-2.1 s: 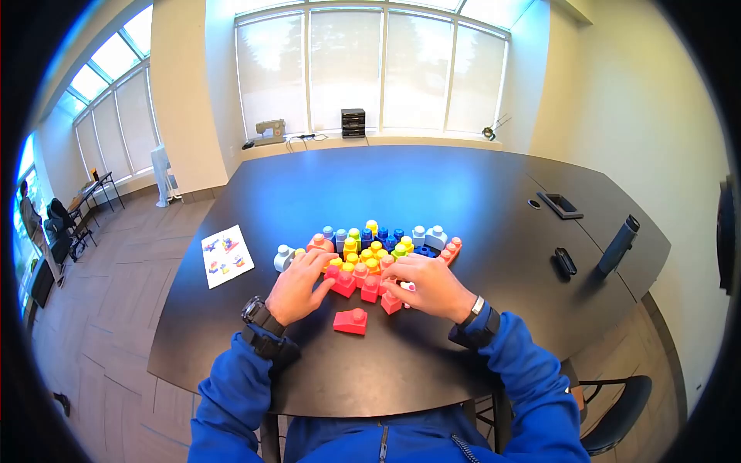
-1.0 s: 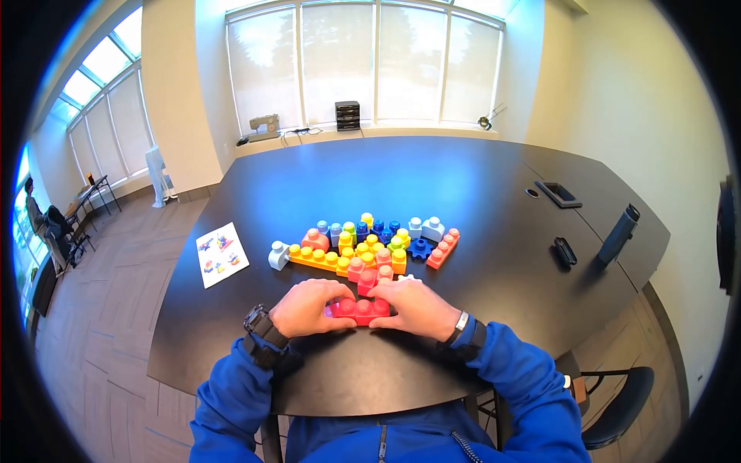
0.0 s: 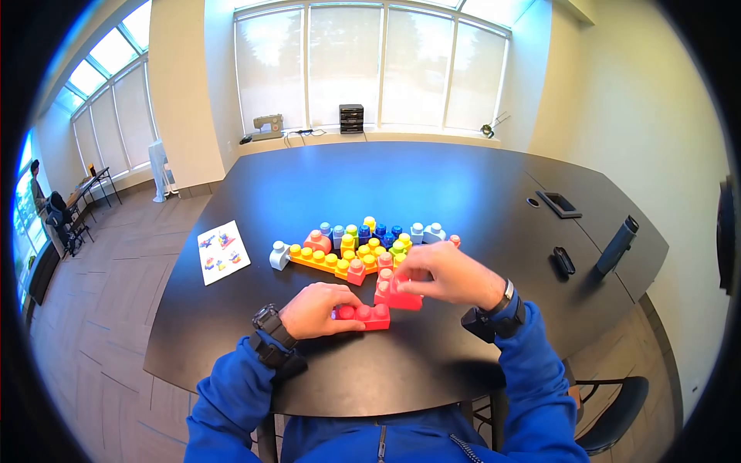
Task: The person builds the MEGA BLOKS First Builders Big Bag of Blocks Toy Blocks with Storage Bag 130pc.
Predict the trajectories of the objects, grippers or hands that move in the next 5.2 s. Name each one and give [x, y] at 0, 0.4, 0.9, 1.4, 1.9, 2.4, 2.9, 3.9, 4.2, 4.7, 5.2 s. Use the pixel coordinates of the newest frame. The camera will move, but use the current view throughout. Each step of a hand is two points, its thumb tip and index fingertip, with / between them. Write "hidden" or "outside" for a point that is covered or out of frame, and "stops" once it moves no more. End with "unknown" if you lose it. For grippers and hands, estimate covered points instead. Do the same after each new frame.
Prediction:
red sloped block: [344, 315] [342, 317] [342, 317] [343, 318] [343, 318] [343, 318] [344, 317] [340, 331] [340, 333] [338, 346] [336, 345]
small red block: [364, 317] [362, 319] [362, 320] [362, 321] [362, 321] [362, 321] [363, 320] [365, 331] [365, 334] [368, 347] [366, 347]
small red block: [381, 317] [380, 319] [380, 321] [380, 321] [380, 321] [380, 321] [380, 321] [384, 330] [384, 333] [385, 346] [385, 346]
red sloped block: [404, 296] [403, 317] [402, 318] [400, 317] [404, 320] [404, 320] [404, 320] [406, 328] [405, 332] [411, 343] [413, 339]
long pink four-stud block: [454, 241] [454, 241] [454, 241] [454, 241] [454, 241] [454, 241] [454, 241] [376, 315] [376, 320] [377, 334] [376, 333]
left hand: [361, 324]/[359, 305] [363, 329]/[360, 309] [362, 329]/[359, 310] [363, 333]/[361, 310] [365, 333]/[362, 309] [365, 334]/[362, 310] [368, 329]/[362, 301] [353, 321]/[353, 304] [353, 325]/[351, 310] [350, 337]/[350, 320] [309, 263]/[314, 247]
right hand: [403, 286]/[403, 274] [396, 314]/[399, 301] [392, 319]/[387, 305] [391, 322]/[387, 305] [395, 293]/[385, 281] [386, 295]/[379, 279] [462, 244]/[447, 231] [384, 321]/[378, 299] [384, 326]/[384, 304] [387, 342]/[391, 322] [396, 312]/[388, 309]

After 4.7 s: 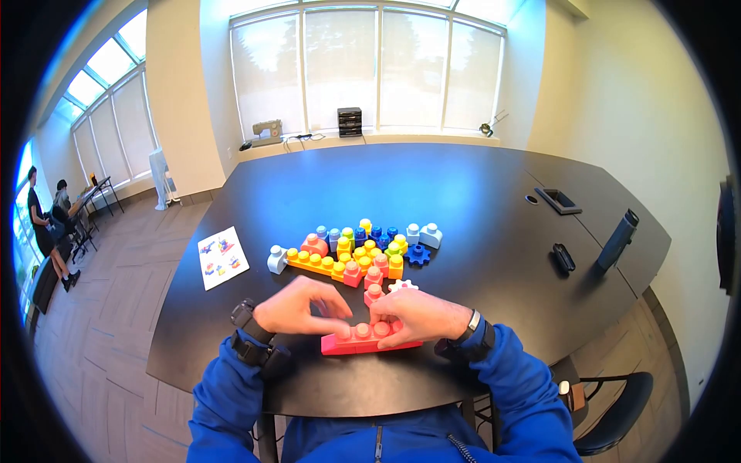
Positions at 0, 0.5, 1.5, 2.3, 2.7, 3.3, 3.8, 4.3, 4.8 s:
long yellow four-stud block: [310, 262] [317, 264] [356, 283] [357, 284] [357, 284] [364, 290] stops
small pink block: [352, 274] [352, 274] [352, 274] [331, 277] [337, 278] stops
small pink block: [374, 295] [374, 295] [391, 263] [390, 264] [389, 264] [362, 269] [357, 281] stops
small pink block: [374, 277] [374, 277] [374, 277] [374, 277] [374, 277] [374, 277] [374, 277] [374, 277] [378, 253]
left hand: [344, 338]/[344, 321] [306, 266]/[310, 250] [350, 262]/[352, 249] [332, 271]/[326, 267] [338, 275]/[338, 266] [341, 287]/[340, 268] [346, 292]/[341, 267] [350, 289]/[346, 269] [350, 291]/[348, 269]
right hand: [382, 343]/[385, 323] [391, 313]/[384, 310] [394, 274]/[388, 273] [401, 264]/[398, 265] [393, 256]/[395, 253] [367, 260]/[369, 254] [368, 282]/[369, 262] [378, 295]/[380, 281] [385, 254]/[381, 239]

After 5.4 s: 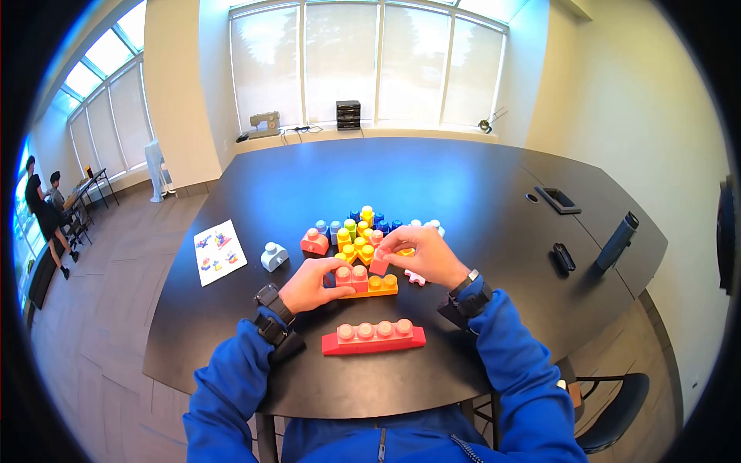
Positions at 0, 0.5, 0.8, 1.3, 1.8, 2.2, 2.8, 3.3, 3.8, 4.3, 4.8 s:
red sloped block: [335, 346] [335, 346] [335, 346] [335, 346] [335, 346] [335, 346] [335, 346] [343, 340] [339, 319] stops
small red block: [366, 347] [366, 347] [366, 347] [366, 347] [366, 347] [366, 347] [366, 347] [366, 342] [364, 324] stops
small red block: [384, 346] [384, 346] [384, 346] [384, 346] [384, 346] [384, 346] [384, 346] [384, 341] [382, 323] stops
long pink four-stud block: [375, 332] [375, 332] [375, 332] [375, 332] [375, 332] [375, 332] [375, 332] [375, 327] [373, 308] stops
small pink block: [344, 278] [342, 277] [342, 276] [342, 277] [341, 277] [339, 277] [341, 279] [345, 307] [346, 291] stops
small pink block: [360, 278] [359, 277] [359, 277] [358, 276] [357, 277] [356, 276] [357, 278] [364, 306] [363, 290] stops
small pink block: [379, 263] [374, 277] [374, 275] [374, 275] [373, 276] [372, 275] [373, 276] [381, 305] [379, 289] stops
small pink block: [377, 237] [377, 237] [378, 241] [388, 245] [393, 268] [388, 273] [389, 274] [398, 305] [395, 290] stops
yellow two-stud block: [346, 255] [346, 255] [346, 255] [346, 255] [346, 255] [346, 255] [346, 255] [346, 255] [346, 255] [351, 257] [359, 271]
left hand: [352, 288]/[349, 265] [352, 288]/[349, 266] [351, 288]/[346, 265] [352, 288]/[348, 264] [351, 289]/[347, 266] [351, 288]/[346, 265] [352, 287]/[348, 268] [349, 345]/[355, 299] [351, 325]/[353, 284] [337, 266]/[344, 252] [349, 280]/[354, 259]
right hand: [386, 252]/[385, 246] [378, 271]/[375, 264] [378, 236]/[377, 232] [390, 235]/[390, 227] [402, 260]/[394, 251] [388, 270]/[377, 257] [382, 280]/[377, 262] [400, 347]/[380, 292] [397, 323]/[386, 286] [391, 283]/[391, 259] [397, 272]/[399, 259]

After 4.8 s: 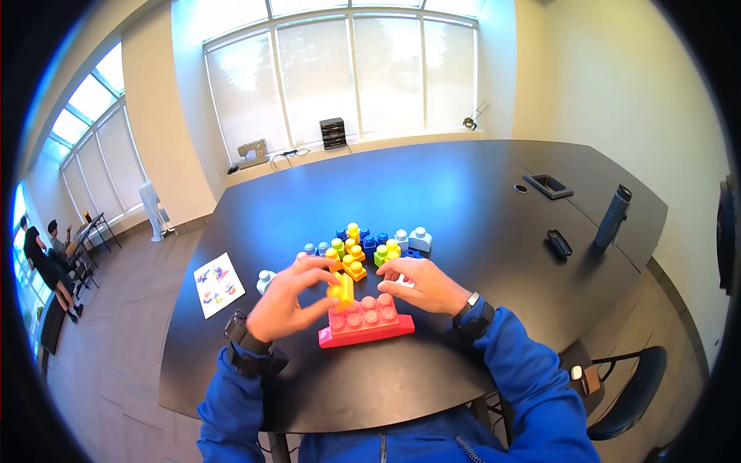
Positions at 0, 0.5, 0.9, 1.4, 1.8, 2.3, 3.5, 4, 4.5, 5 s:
yellow two-stud block: [342, 288] [350, 309] stops
yellow two-stud block: [354, 269] [354, 269] [351, 267] [363, 271] [367, 305] stops
small orange-yellow block: [331, 256] [331, 256] [331, 256] [331, 256] [331, 256] [331, 256] [331, 256] [331, 268] [329, 291] [333, 296]
left hand: [333, 298]/[335, 278] [353, 322]/[350, 289] [352, 324]/[349, 290] [354, 327]/[351, 290] [354, 326]/[348, 289] [358, 329]/[352, 291] [329, 260]/[329, 247] [331, 264]/[328, 252] [328, 286]/[324, 273] [332, 297]/[325, 283]
right hand: [380, 285]/[382, 272] [381, 281]/[382, 271] [361, 267]/[351, 260] [373, 274]/[366, 259] [376, 315]/[366, 297] [376, 321]/[371, 293] [377, 233]/[378, 224] [389, 261]/[392, 250] [389, 250]/[394, 241] [383, 268]/[386, 257]

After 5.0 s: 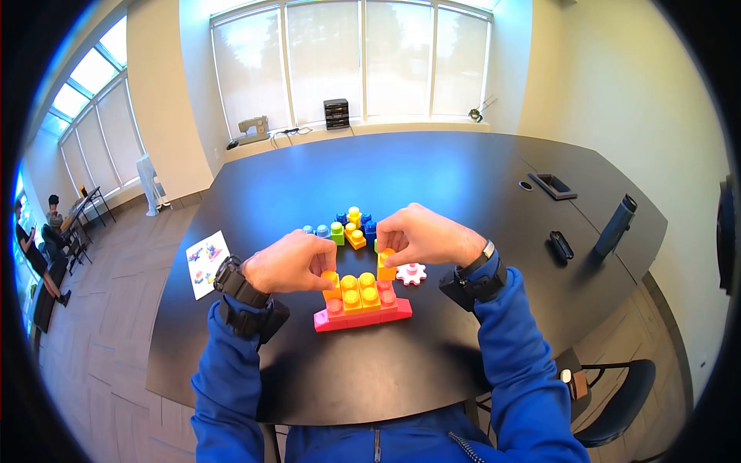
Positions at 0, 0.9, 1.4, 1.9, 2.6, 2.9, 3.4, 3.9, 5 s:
small orange-yellow block: [387, 266] [381, 280] stops
yellow two-stud block: [354, 236] [354, 236] [353, 236] [366, 255] [363, 248] [357, 274] stops
left hand: [331, 285]/[324, 270] [334, 284]/[327, 270] [321, 246]/[321, 242] [319, 247]/[321, 242] [331, 268]/[318, 262] [340, 262]/[334, 246] [344, 273]/[339, 264] [346, 275]/[339, 268] [323, 275]/[322, 268]
right hand: [387, 259]/[390, 247] [378, 244]/[375, 239] [370, 248]/[355, 236] [365, 260]/[361, 251] [372, 246]/[364, 232] [366, 270]/[357, 259] [368, 277]/[362, 268] [368, 279]/[361, 269] [387, 262]/[381, 260]

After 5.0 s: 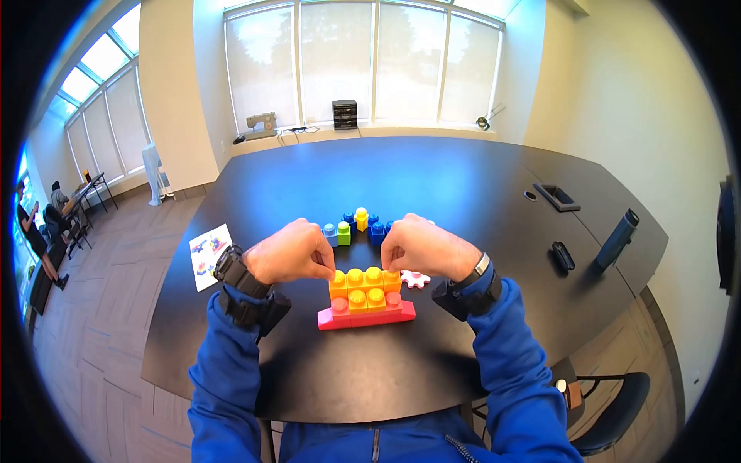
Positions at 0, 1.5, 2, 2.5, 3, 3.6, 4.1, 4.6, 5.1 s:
small bright yellow block: [361, 219] [361, 219] [361, 219] [361, 219] [361, 219] [361, 219] [360, 219] [355, 224] [335, 259]
small bright yellow block: hidden [401, 238] [400, 237] [398, 241] [393, 248] [395, 256] stops
small lime green block: hidden [391, 248] [391, 248] [386, 250] [380, 251] stops
coral rounded block: hidden [311, 246] [311, 246] [314, 252] [320, 258] [325, 264] [325, 264] [325, 264] hidden
left hand: [330, 273]/[329, 266] [304, 233]/[306, 213] [313, 248]/[318, 222] [309, 251]/[321, 229] [319, 259]/[328, 235] [346, 231]/[350, 212] [362, 215]/[364, 205] [356, 213]/[361, 204] [340, 249]/[341, 238]
right hand: [394, 264]/[389, 261] [410, 219]/[398, 206] [393, 240]/[388, 222] [398, 245]/[386, 225] [394, 247]/[389, 231] [398, 256]/[394, 243] stops

